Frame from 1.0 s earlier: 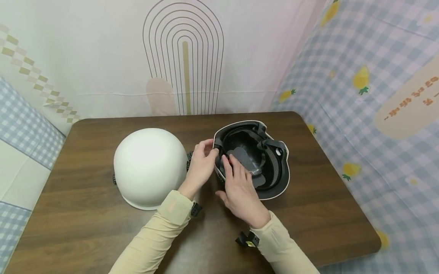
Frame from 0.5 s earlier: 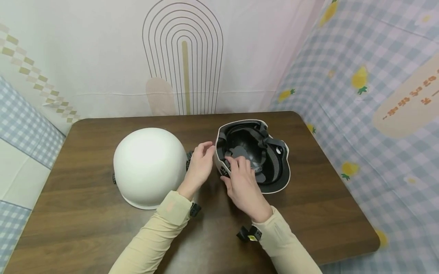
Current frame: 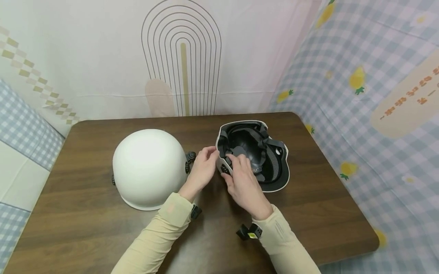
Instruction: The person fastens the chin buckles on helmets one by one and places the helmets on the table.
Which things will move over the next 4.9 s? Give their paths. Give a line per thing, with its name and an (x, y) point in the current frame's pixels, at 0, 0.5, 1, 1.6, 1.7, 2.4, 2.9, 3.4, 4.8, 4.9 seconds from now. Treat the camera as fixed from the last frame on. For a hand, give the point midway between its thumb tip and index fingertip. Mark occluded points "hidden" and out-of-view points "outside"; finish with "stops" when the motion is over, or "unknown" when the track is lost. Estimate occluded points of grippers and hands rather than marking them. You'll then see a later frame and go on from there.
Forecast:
white helmet with black lining: (252, 157) (248, 157) (243, 155) (238, 155) (236, 154) (235, 154) (237, 154) (237, 153) (243, 151) (243, 151)
right hand: (227, 164) (228, 157) (232, 150) (234, 147) (235, 146) (239, 143) (241, 140) (247, 137) (262, 127) (262, 127)

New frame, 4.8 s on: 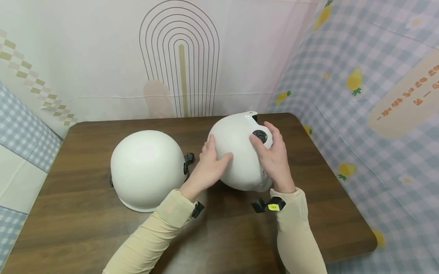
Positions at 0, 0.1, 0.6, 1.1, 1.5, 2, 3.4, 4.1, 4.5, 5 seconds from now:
white helmet with black lining: (241, 152) (241, 152) (243, 150) (245, 149) (250, 149) (251, 149) (248, 152) (247, 157) (245, 159) (245, 161)
left hand: (223, 142) (223, 142) (227, 143) (233, 144) (229, 143) (223, 146) (225, 140) (226, 144) stops
right hand: (260, 128) (260, 128) (264, 126) (268, 124) (275, 123) (279, 124) (278, 133) (275, 140) (274, 144) (273, 146)

